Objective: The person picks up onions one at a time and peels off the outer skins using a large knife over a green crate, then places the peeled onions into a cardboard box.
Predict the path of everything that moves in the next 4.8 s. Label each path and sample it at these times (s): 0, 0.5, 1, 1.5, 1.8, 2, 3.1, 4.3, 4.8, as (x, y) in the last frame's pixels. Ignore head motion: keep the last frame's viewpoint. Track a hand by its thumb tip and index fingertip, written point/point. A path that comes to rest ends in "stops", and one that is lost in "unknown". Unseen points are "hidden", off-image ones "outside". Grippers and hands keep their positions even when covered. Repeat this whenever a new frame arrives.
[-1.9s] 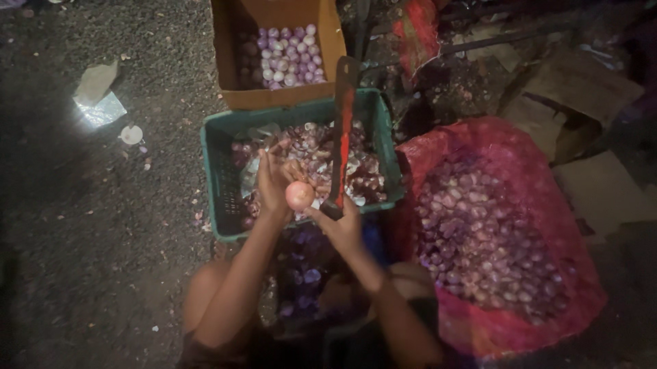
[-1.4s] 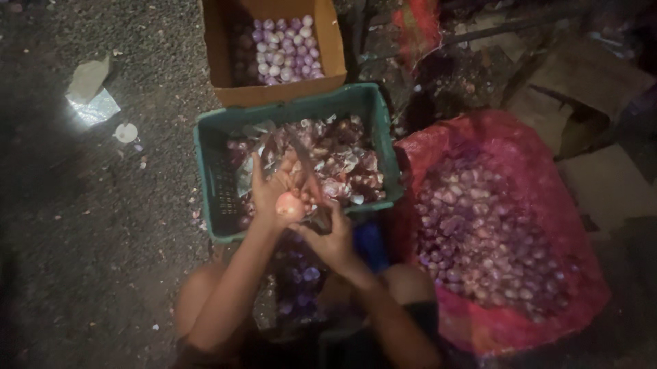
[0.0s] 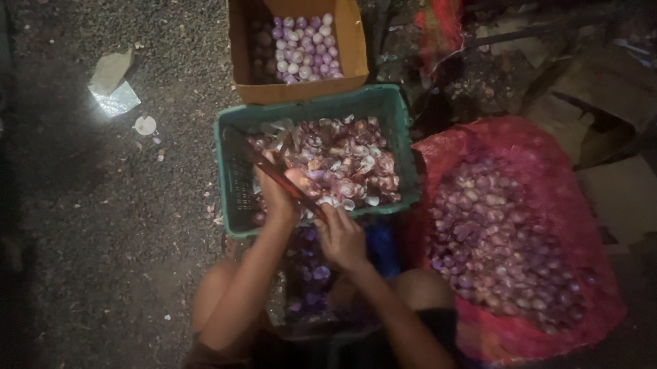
long knife with red stripe: (275, 175) (283, 163) (286, 168) (281, 175) (275, 163) (282, 179) (362, 138) (276, 152) (271, 165)
small pink onion: (294, 181) (293, 180) (295, 178) (282, 176) (290, 185) (277, 180) (323, 199) (305, 182) (298, 182)
left hand: (266, 156)/(272, 153) (274, 161)/(278, 157) (263, 154)/(270, 152) (244, 154)/(258, 153) (252, 158)/(263, 158) (240, 156)/(253, 158) (312, 164)/(313, 167) (288, 165)/(287, 159) (278, 168)/(277, 165)
right hand: (318, 221)/(324, 204) (322, 218)/(325, 197) (322, 219)/(326, 198) (325, 223)/(329, 203) (323, 215)/(327, 198) (325, 223)/(329, 209) (332, 196)/(328, 200) (316, 215)/(321, 205) (320, 216)/(326, 203)

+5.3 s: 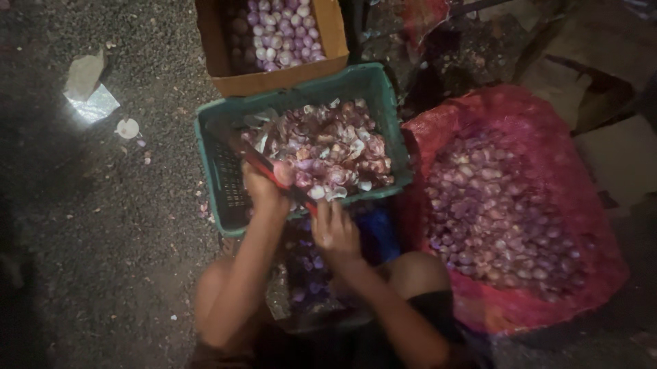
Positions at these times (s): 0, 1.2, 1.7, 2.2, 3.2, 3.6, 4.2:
long knife with red stripe: (262, 167) (275, 238) (260, 176) (272, 137) (263, 150) (295, 141) (358, 119)
small pink onion: (283, 173) (309, 203) (308, 191) (315, 177) (308, 188) (338, 154) (343, 161)
left hand: (251, 158)/(270, 162) (303, 170)/(315, 172) (279, 168)/(287, 169) (282, 159)/(287, 156) (284, 167)/(284, 161) (278, 164)/(283, 162) (313, 169)/(301, 151)
right hand: (318, 216)/(322, 199) (343, 180)/(341, 169) (338, 192)/(346, 166) (338, 189)/(352, 160) (328, 194)/(338, 175) (334, 187)/(335, 173) (348, 157)/(357, 145)

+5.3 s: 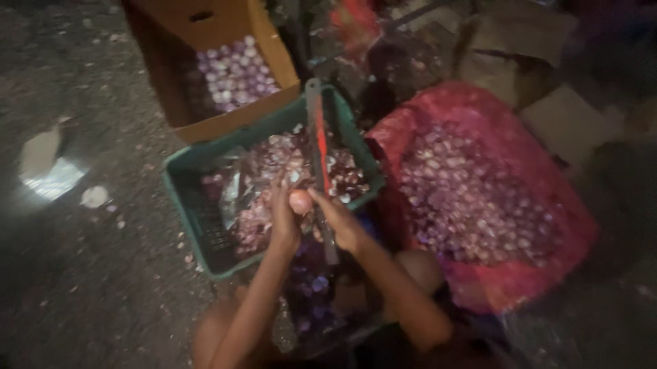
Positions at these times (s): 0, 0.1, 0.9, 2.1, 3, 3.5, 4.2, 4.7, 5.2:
long knife with red stripe: (321, 159) (321, 147) (239, 192) (231, 207) (345, 143) (275, 148) (261, 184) (256, 190) (262, 193)
small pink onion: (300, 202) (302, 206) (287, 203) (288, 201) (270, 212) (272, 206) (256, 211) (268, 210) (262, 208)
left hand: (281, 183)/(286, 171) (282, 188)/(290, 179) (272, 190)/(276, 192) (263, 187)/(274, 185) (257, 189)/(275, 188) (252, 182)/(262, 179) (224, 186)/(239, 181) (214, 186)/(243, 177) (212, 186)/(241, 178)
right hand: (311, 192)/(306, 206) (314, 194)/(311, 202) (292, 216)/(298, 200) (287, 219)/(297, 199) (315, 202)/(313, 196) (289, 218)/(290, 199) (285, 225)/(282, 214) (282, 231)/(282, 229) (290, 232)/(291, 233)

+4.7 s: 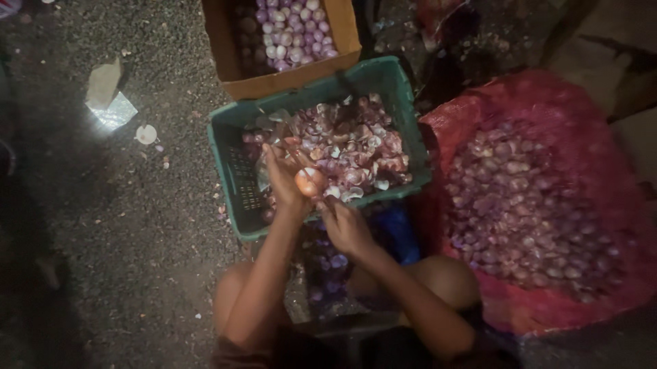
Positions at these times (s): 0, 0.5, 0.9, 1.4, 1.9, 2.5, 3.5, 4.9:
long knife with red stripe: (303, 159) (309, 164) (341, 152) (298, 156) (280, 181) (274, 190) (318, 158) (406, 117)
small pink onion: (310, 182) (305, 179) (317, 190) (321, 202) (320, 211) (321, 214) (329, 194) (314, 194)
left hand: (262, 146)/(292, 143) (260, 147)/(290, 143) (278, 147)/(311, 142) (315, 167)/(314, 163) (324, 172)/(312, 173) (333, 177)/(322, 177) (311, 170)/(307, 172) (313, 160)/(308, 156)
right hand: (322, 207)/(321, 205) (329, 210)/(330, 211) (324, 210)/(332, 195) (323, 218)/(325, 191) (321, 227)/(326, 205) (324, 228)/(322, 204) (339, 197)/(344, 177) (377, 169)/(376, 163)

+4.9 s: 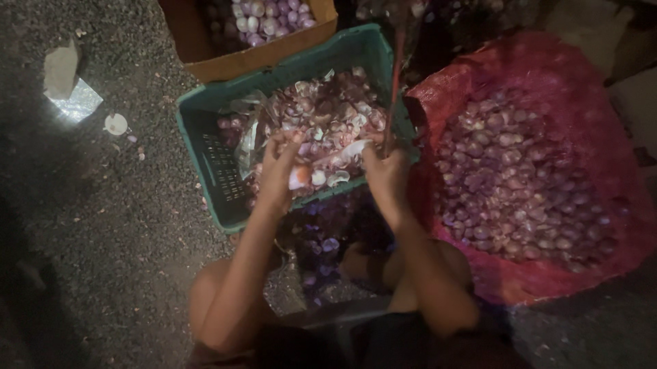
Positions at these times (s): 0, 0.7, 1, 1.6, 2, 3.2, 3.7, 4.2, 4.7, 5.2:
long knife with red stripe: (395, 87) (301, 158) (327, 99) (354, 108) (356, 102) (298, 154) (257, 138) (251, 160) (339, 121) (338, 118)
small pink onion: (299, 177) (306, 180) (306, 182) (316, 162) (307, 175) (301, 170) (297, 173) (300, 176) (257, 153) (250, 23)
left hand: (295, 140)/(291, 135) (292, 141)/(296, 149) (296, 137)/(311, 150) (303, 146)/(315, 151) (296, 137)/(295, 130) (269, 141)/(277, 127) (266, 144)/(276, 138) (262, 139)/(290, 143) (214, 141)/(240, 133) (189, 104)/(200, 72)
right hand: (365, 146)/(364, 140) (316, 188)/(317, 172) (325, 174)/(324, 170) (328, 172)/(325, 172) (337, 173)/(336, 173) (304, 185)/(310, 163) (307, 190)/(313, 165) (306, 194)/(313, 178) (338, 160)/(348, 147) (355, 163)/(361, 147)

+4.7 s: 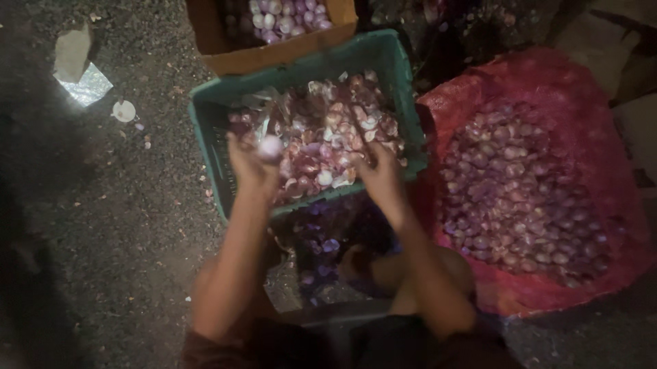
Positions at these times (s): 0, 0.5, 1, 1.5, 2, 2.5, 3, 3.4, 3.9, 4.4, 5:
long knife with red stripe: (354, 121) (353, 118) (480, 150) (555, 169) (494, 141) (383, 89) (241, 149) (332, 159) (236, 176) (241, 169) (245, 171)
small pink onion: (270, 148) (278, 16) hidden hidden hidden hidden hidden hidden hidden hidden hidden
yellowish onion: hidden hidden hidden hidden hidden (366, 174) (297, 199) (282, 173) (261, 162) (267, 161) (268, 166)
left hand: (228, 133)/(254, 126) (213, 93)/(223, 62) (367, 208)/(366, 193) (347, 239)/(343, 225) (369, 240)/(369, 225) (356, 150)/(383, 152) (290, 166)/(309, 171) (263, 146)/(286, 147) (250, 145)/(254, 131) (254, 143)/(259, 144) (260, 150)/(259, 150)
right hand: (351, 159)/(362, 147) (367, 164)/(375, 148) (525, 179)/(525, 179) (502, 197)/(501, 194) (483, 169)/(499, 163) (385, 160)/(378, 161) (308, 200)/(314, 194) (319, 196)/(329, 178) (283, 225)/(284, 199) stops

